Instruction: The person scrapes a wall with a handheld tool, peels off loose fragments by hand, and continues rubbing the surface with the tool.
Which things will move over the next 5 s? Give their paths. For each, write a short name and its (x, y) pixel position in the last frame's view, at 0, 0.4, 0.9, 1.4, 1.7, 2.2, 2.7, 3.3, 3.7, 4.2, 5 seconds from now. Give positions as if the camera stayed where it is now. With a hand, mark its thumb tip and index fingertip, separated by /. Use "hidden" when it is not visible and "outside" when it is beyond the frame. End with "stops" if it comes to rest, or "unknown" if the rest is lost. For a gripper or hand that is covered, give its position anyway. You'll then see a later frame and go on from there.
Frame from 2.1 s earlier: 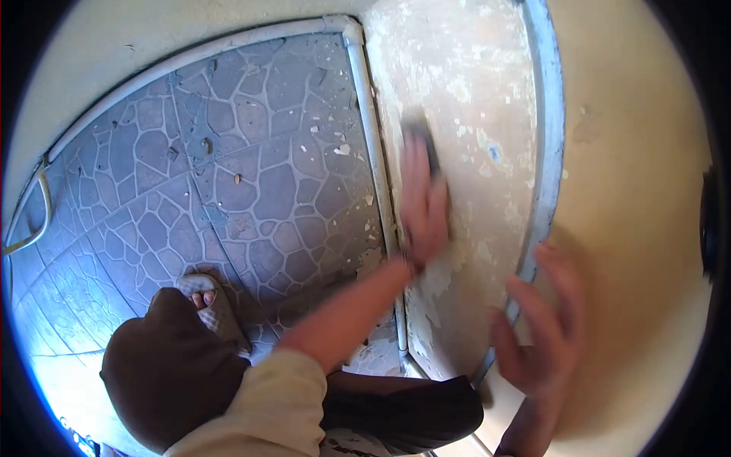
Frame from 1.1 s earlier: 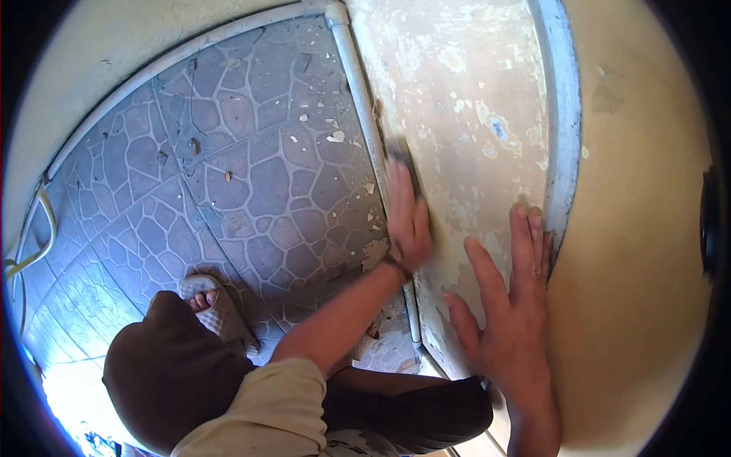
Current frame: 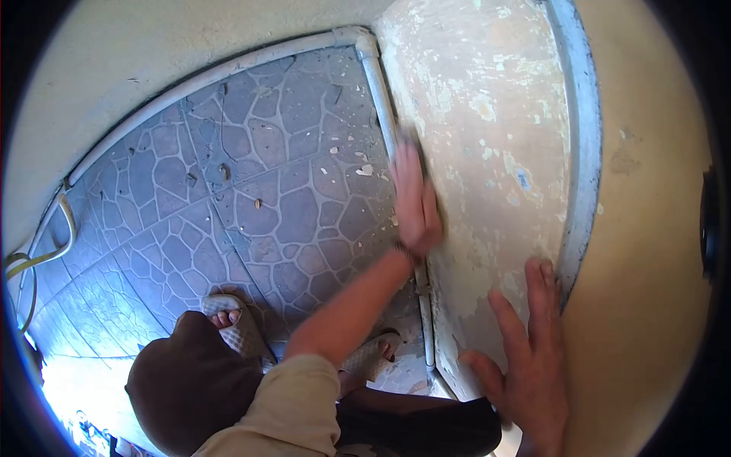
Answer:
wooden sanding block with dark sandpaper: (413, 160) (406, 91) (395, 58) (409, 54) (424, 203) (425, 211) (448, 255) (454, 286) (459, 307) (446, 324) (459, 351)
left hand: (425, 184)/(410, 147) (416, 116)/(398, 76) (409, 77)/(389, 44) (418, 75)/(405, 35) (435, 218)/(419, 184) (445, 218)/(422, 182) (457, 262)/(437, 225) (449, 268)/(442, 259) (476, 311)/(465, 280) (507, 264)/(485, 248) (623, 287)/(577, 258)
right hand: (470, 356)/(497, 293) (470, 359)/(496, 293) (471, 361)/(504, 290) (468, 361)/(498, 292) (468, 362)/(500, 290) (473, 367)/(517, 290) (476, 361)/(489, 348) (435, 302)/(441, 293) (464, 302)/(455, 302) (454, 335)/(437, 319) (466, 367)/(458, 345)

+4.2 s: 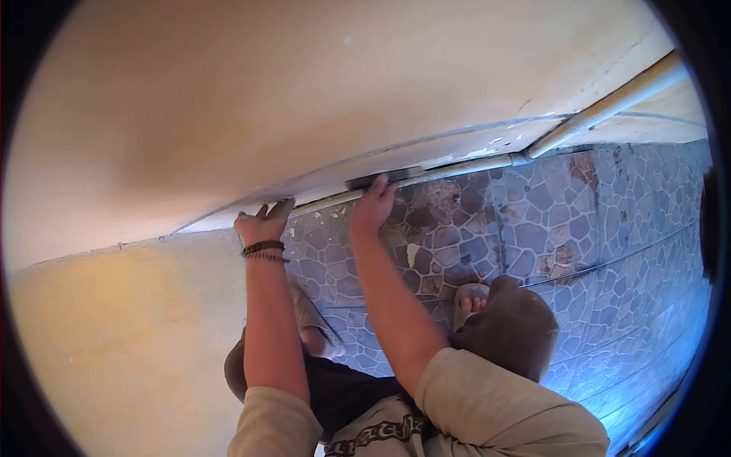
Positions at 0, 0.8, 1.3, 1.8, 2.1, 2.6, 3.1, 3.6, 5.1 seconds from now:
wooden sanding block with dark sandpaper: (383, 178) (387, 175) (301, 191) (396, 170) (381, 178) (311, 193) (371, 179) (315, 194) (309, 192)
left hand: (246, 211)/(269, 199) (184, 218)/(209, 206) (170, 251)/(188, 232) (153, 288)/(167, 262) (212, 257)/(224, 242) (214, 239)/(224, 223) (191, 265)/(200, 233) (208, 253)/(213, 227) (224, 253)/(223, 235)
right hand: (382, 175)/(396, 177) (391, 172)/(397, 168) (324, 192)/(352, 191) (378, 168)/(400, 174) (339, 182)/(349, 184) (352, 172)/(381, 172) (353, 182)/(380, 184) (298, 198)/(326, 196) (284, 203)/(299, 194)

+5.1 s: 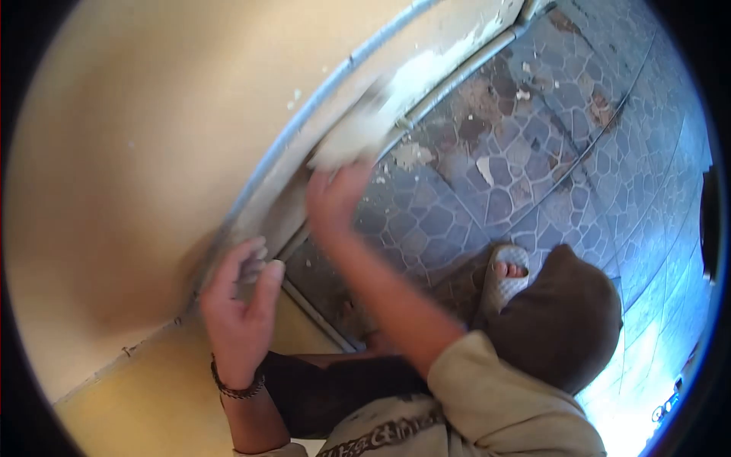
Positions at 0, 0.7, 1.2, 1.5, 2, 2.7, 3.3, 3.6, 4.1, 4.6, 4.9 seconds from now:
wooden sanding block with dark sandpaper: (359, 112) (332, 140) (341, 173) (357, 140) (320, 152) (297, 153) (308, 167) (342, 134) (446, 58) (415, 74) (457, 32)
large pale paint flake: (348, 141) (328, 166) hidden hidden hidden (327, 226) stops
left hand: (272, 268)/(257, 244) (330, 185)/(321, 158) (288, 235)/(281, 218) (269, 259)/(242, 245) (208, 312)/(181, 276) (202, 328)/(182, 282) (253, 317)/(228, 267) (248, 282)/(223, 247) (292, 231)/(281, 202) (307, 192)/(278, 171) (311, 187)/(284, 167)
right hand: (330, 146)/(345, 124) (312, 192)/(333, 167) (335, 188)/(362, 160) (341, 151)/(369, 131) (296, 174)/(333, 152) (297, 148)/(335, 127) (305, 159)/(334, 142) (342, 119)/(369, 105) (411, 80)/(429, 81) (417, 68)/(441, 61) (444, 34)/(464, 31)

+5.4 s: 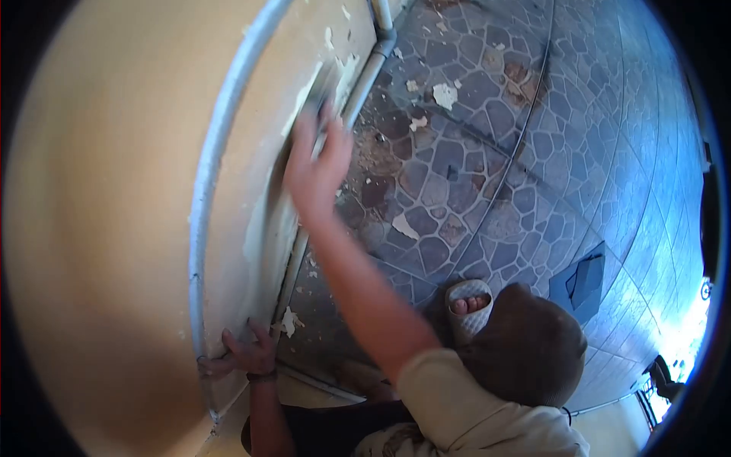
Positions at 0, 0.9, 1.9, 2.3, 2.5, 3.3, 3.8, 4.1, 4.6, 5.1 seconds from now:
wooden sanding block with dark sandpaper: (316, 107) (305, 127) (339, 94) (344, 41) (296, 93) (329, 21) (289, 37) (291, 52) (264, 127) (281, 107)
left hand: (249, 319)/(220, 327) (251, 308)/(218, 326) (248, 307)/(218, 328) (253, 308)/(219, 330) (255, 307)/(219, 328) (257, 316)/(217, 326) (254, 308)/(218, 319) (254, 308)/(216, 320) (262, 313)/(220, 311) (263, 346)/(229, 334)
right hand: (306, 122)/(326, 107) (302, 122)/(327, 101) (338, 90)/(357, 86) (338, 38)/(353, 37) (284, 112)/(305, 92) (319, 36)/(341, 27) (269, 56)/(307, 30) (287, 47)/(320, 29) (248, 144)/(271, 122) (272, 100)/(280, 96)

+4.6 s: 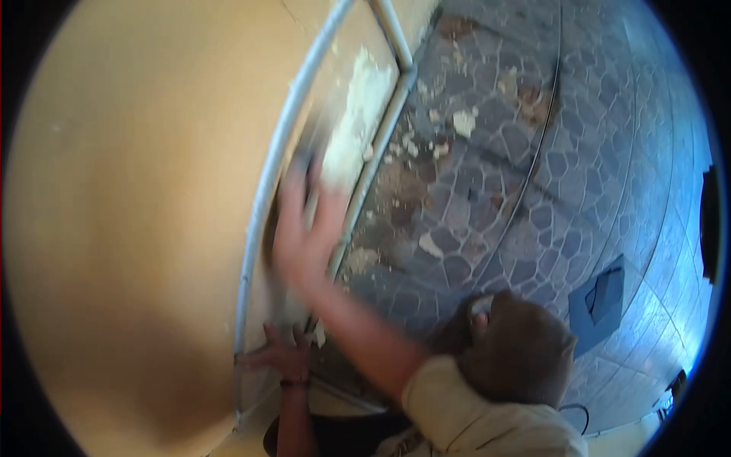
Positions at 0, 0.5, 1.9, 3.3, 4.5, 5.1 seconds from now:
wooden sanding block with dark sandpaper: (307, 160) (320, 144) (342, 152) (335, 200) (349, 131) (353, 139)
left hand: (296, 320)/(257, 316) (295, 349)/(265, 336) (274, 358)/(268, 339) (285, 362)/(265, 337) stops
right hand: (295, 174)/(312, 155) (313, 139)/(318, 133) (321, 184)/(330, 170) (328, 208)/(348, 185) (342, 130)/(340, 154) (353, 134)/(355, 141)

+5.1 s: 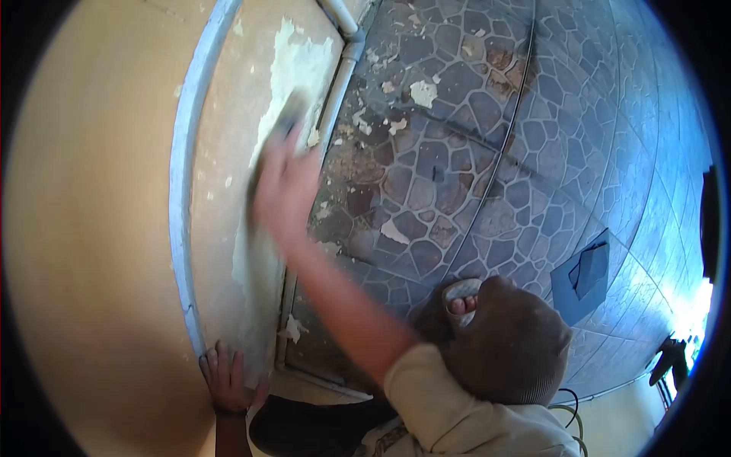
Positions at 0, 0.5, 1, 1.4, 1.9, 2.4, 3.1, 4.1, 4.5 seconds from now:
wooden sanding block with dark sandpaper: (284, 130) (313, 116) (254, 173) (277, 124) (302, 108) (224, 218) (288, 209) (305, 302) (316, 327)
left hand: (260, 375)/(234, 351) (264, 378)/(237, 351) (267, 378)/(239, 350) (261, 380)/(236, 353) (263, 383)/(239, 357) (264, 380)/(242, 354) (257, 368)/(239, 347) (258, 340)/(250, 320) (257, 315)/(242, 296)
right hand: (281, 126)/(290, 131) (301, 131)/(319, 121) (249, 175)/(273, 145) (265, 138)/(279, 132) (290, 111)/(289, 129) (214, 224)/(242, 197) (286, 191)/(285, 175) (302, 289)/(292, 294) (311, 311)/(299, 321)

